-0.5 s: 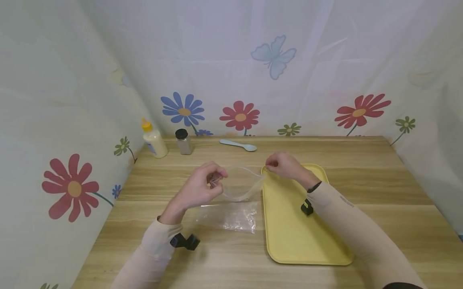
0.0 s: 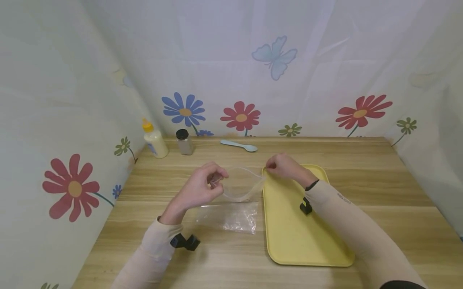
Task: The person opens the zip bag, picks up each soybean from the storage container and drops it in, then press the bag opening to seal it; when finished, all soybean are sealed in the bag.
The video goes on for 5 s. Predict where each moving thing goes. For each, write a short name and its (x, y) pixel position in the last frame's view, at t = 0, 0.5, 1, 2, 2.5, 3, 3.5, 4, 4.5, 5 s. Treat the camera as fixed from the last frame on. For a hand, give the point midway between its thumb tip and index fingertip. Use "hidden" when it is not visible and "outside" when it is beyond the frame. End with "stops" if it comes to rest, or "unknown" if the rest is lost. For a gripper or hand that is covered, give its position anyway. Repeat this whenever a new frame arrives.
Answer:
soybean: hidden hidden hidden (269, 168) (269, 166) (266, 165) (262, 164) (254, 168) hidden hidden
right hand: (261, 169) (261, 171) (262, 171) (263, 169) (264, 167) (262, 166) (259, 165) (251, 170) (246, 172) (252, 164)

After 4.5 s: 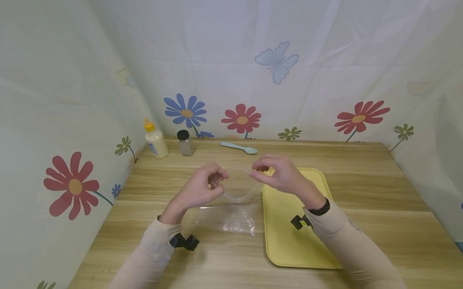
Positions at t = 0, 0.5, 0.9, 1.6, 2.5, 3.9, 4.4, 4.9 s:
right hand: (247, 173) (253, 166) (256, 163) (259, 165) (264, 169) (265, 174) (264, 172) (265, 170)

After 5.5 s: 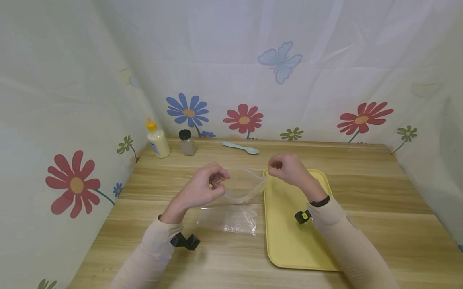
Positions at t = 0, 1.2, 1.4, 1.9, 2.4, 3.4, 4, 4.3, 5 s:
soybean: (269, 167) (267, 169) (265, 171) (258, 176) hidden hidden hidden hidden hidden
right hand: (265, 168) (263, 172) (260, 173) (253, 177) (249, 180) (261, 167) (263, 166) (262, 168) (261, 171)

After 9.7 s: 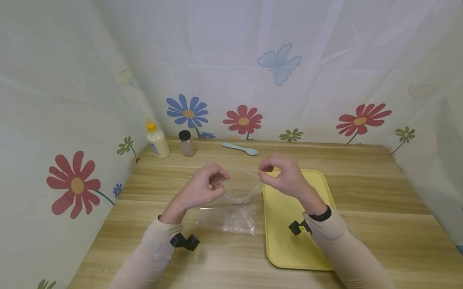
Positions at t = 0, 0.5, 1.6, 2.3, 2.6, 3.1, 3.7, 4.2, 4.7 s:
clear plastic zip bag: (232, 204) (232, 203) (232, 203) (233, 200) (233, 199) (237, 198) (240, 193) (246, 187) (251, 181)
left hand: (221, 183) (221, 183) (222, 183) (220, 180) (221, 180) (224, 178) (224, 172) (224, 167) (226, 156)
right hand: (255, 172) (254, 175) (254, 175) (259, 176) (260, 176) (263, 175) (269, 172) (275, 165) (283, 156)

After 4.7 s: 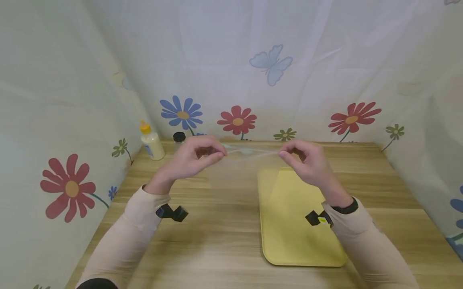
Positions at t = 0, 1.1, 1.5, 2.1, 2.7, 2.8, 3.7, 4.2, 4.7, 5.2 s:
clear plastic zip bag: (245, 180) (244, 177) (245, 177) (245, 179) (244, 180) (243, 181) (222, 213) (223, 208) stops
left hand: (219, 156) (265, 150) (261, 149) (251, 151) (212, 156) (208, 158) (179, 184) (188, 172) (198, 170) (203, 171)
right hand: (275, 155) (274, 150) (274, 151) (276, 152) (278, 155) (278, 156) (260, 187) (249, 172) stops

